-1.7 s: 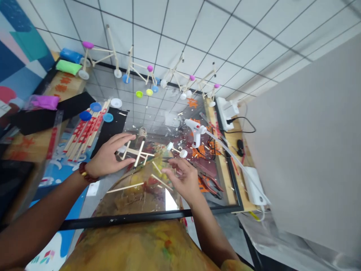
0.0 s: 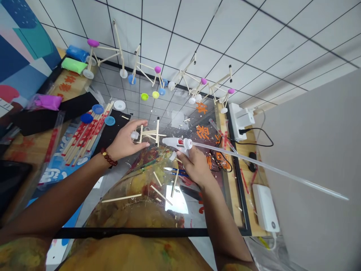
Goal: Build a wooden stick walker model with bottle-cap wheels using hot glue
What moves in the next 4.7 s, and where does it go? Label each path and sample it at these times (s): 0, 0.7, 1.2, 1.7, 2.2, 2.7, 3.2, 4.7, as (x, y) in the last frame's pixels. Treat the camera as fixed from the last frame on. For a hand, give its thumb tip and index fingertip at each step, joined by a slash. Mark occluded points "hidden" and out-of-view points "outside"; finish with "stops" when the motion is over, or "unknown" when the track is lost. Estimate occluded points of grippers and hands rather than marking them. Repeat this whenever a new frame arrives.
white hot glue gun: (179, 145) (179, 143) (181, 146) (187, 153) (207, 139) (205, 139) (202, 142) (202, 142)
short wooden stick: (157, 179) (157, 179) (157, 179) (157, 179) (157, 179) (157, 179) (157, 179) (172, 138)
right hand: (178, 152)/(177, 149) (178, 151)/(177, 147) (179, 153)/(177, 147) (185, 160)/(183, 154) (202, 144)/(203, 140) (201, 148)/(206, 155) (179, 172)/(176, 171) (171, 136)/(174, 139)

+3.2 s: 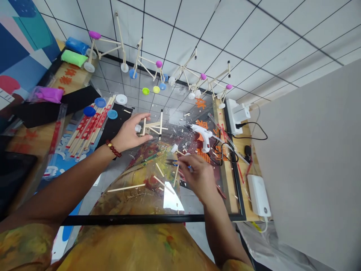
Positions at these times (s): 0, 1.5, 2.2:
short wooden stick: (160, 170) (175, 131) (169, 132)
right hand: (181, 162)/(178, 162) (174, 128)/(176, 132) (169, 134)/(168, 135)

